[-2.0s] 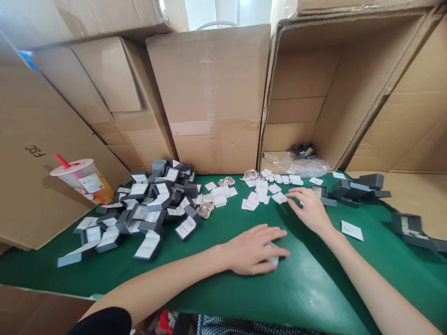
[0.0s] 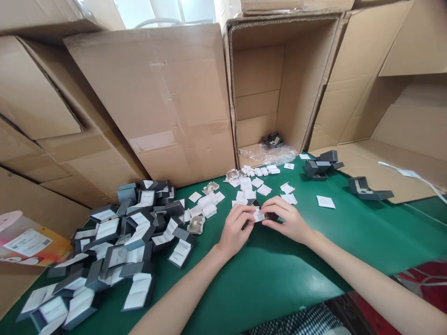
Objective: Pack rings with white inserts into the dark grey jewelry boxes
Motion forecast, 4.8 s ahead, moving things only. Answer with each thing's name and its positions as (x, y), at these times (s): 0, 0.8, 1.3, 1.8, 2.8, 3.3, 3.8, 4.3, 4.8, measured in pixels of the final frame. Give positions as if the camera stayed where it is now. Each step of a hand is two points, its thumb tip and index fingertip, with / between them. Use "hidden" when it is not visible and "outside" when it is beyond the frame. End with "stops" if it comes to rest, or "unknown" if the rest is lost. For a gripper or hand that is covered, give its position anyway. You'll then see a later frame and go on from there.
dark grey jewelry box: (254, 208) (262, 216) (262, 220) (252, 213) (253, 212) (251, 216) stops
white slotted ring insert: (258, 215) (263, 206) (261, 218) (251, 210) (252, 212) (250, 217) hidden hidden hidden
left hand: (254, 221)/(256, 225) (250, 213)/(249, 202) (257, 221)/(259, 206) (246, 209)/(247, 199) (251, 215)/(251, 203) (247, 220)/(251, 208) (247, 219)/(251, 208) (246, 219)/(250, 212) (244, 214)/(249, 212)
right hand: (264, 223)/(261, 215) (264, 213)/(266, 217) (265, 226)/(264, 229) (258, 212)/(261, 218) (258, 217)/(259, 221) (256, 218)/(253, 220) (254, 215)/(256, 218) (255, 218)/(255, 220) (253, 217)/(251, 215)

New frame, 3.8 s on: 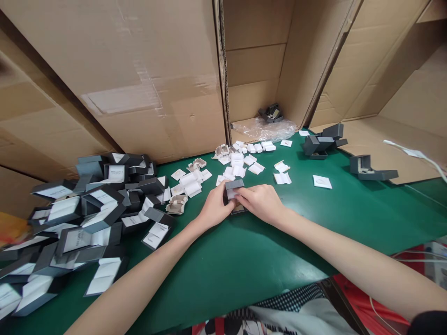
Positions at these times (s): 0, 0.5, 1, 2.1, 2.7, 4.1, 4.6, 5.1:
dark grey jewelry box: (235, 195) (235, 194) (235, 195) (232, 195) (227, 197) (227, 210) (227, 210) hidden
white slotted ring insert: hidden hidden hidden hidden (232, 196) (219, 184) (229, 189) (230, 199)
left hand: (232, 200)/(237, 188) (230, 200)/(236, 192) (229, 194)/(234, 192) (229, 195)/(231, 194) (223, 192)/(221, 178) (225, 196)/(215, 177) (228, 200)/(226, 177) (233, 215)/(225, 193)
right hand: (240, 196)/(242, 198) (241, 199)/(241, 200) (239, 198)/(237, 195) (237, 197)/(236, 196) (244, 190)/(240, 191) (232, 205)/(229, 182) (240, 199)/(238, 188) (236, 210)/(238, 199)

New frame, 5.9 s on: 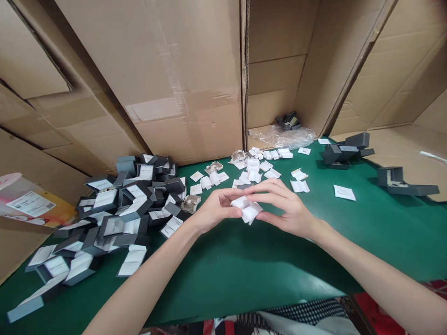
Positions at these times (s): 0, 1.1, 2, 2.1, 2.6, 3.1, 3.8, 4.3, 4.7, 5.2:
white slotted ring insert: (247, 208) (254, 199) (253, 205) (252, 204) (250, 204) (251, 205) (251, 206) (250, 203) (245, 201) (245, 200)
left hand: (244, 215)/(251, 196) (249, 213)/(234, 210) (251, 216)/(239, 215) (251, 217)/(240, 215) (250, 213)/(241, 215) (251, 214)/(247, 203) (251, 214)/(248, 202) (251, 214)/(245, 203) (249, 210)/(242, 200) (248, 210)/(241, 200)
right hand: (257, 216)/(247, 203) (263, 204)/(252, 203) (257, 212)/(250, 207) (256, 211)/(250, 206) (254, 212)/(247, 207) (255, 212)/(246, 206) (257, 201)/(250, 202) (259, 202)/(261, 208) (256, 205)/(254, 207) (259, 208)/(253, 207)

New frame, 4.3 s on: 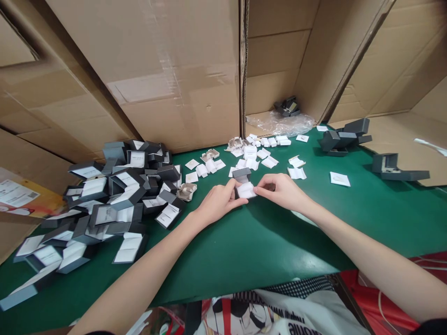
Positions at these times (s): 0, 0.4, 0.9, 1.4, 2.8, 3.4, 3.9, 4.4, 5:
right hand: (255, 189)/(257, 195) (252, 192)/(250, 194) (255, 195)/(249, 194) (256, 182)/(251, 184) (248, 184)/(245, 186) (249, 183)/(250, 185) (251, 185)/(252, 189) (251, 189)/(249, 190) (251, 189)/(245, 186)

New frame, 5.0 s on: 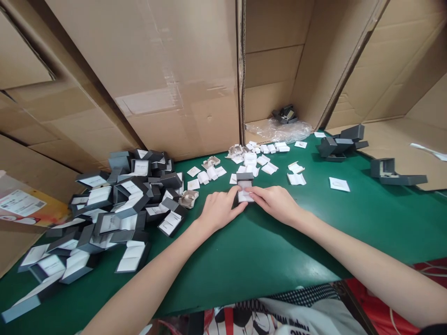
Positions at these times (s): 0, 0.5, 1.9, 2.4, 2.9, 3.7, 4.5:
white printed lid liner: (339, 184) (339, 184) (339, 184) (339, 184) (339, 184) (328, 183) (292, 177)
white square insert pad: (296, 179) (296, 179) (296, 179) (296, 179) (279, 186) (259, 201) (259, 201)
left hand: (245, 202)/(239, 191) (248, 203)/(240, 188) (244, 198)/(236, 184) (238, 195)/(237, 186) (230, 190)/(224, 173) (237, 195)/(232, 170) (238, 195)/(232, 170)
right hand: (253, 195)/(246, 192) (254, 193)/(244, 191) (268, 172)/(282, 187) (292, 164)/(295, 161) (277, 183)/(282, 185) (313, 170)/(326, 176) (285, 180)/(283, 178)

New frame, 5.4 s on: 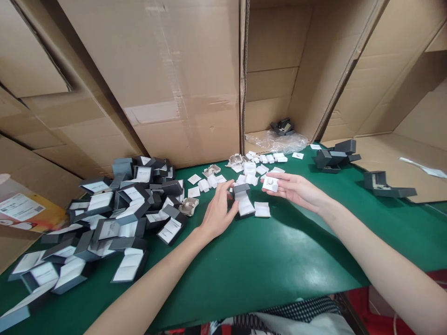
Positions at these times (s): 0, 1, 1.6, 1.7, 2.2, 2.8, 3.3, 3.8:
dark grey jewelry box: (244, 199) (244, 200) (243, 201) (244, 201) (245, 205) (249, 210) stops
white slotted ring insert: (245, 207) (246, 208) (246, 207) (246, 207) (246, 208) (250, 215) stops
white printed lid liner: (270, 184) (270, 182) (269, 180) (269, 180) (266, 184) (246, 204) (245, 202) (246, 200)
left hand: (236, 201)/(235, 183) (236, 201)/(237, 186) (236, 198)/(237, 186) (236, 198)/(236, 187) (237, 198)/(237, 188) (241, 202)/(243, 195) (242, 203)/(243, 192) (242, 204)/(244, 196)
right hand: (276, 182)/(267, 175) (277, 188)/(272, 178) (278, 185)/(273, 174) (278, 184)/(273, 175) (270, 187)/(270, 181) (255, 203)/(253, 206) (254, 201)/(250, 203) (253, 201)/(250, 193)

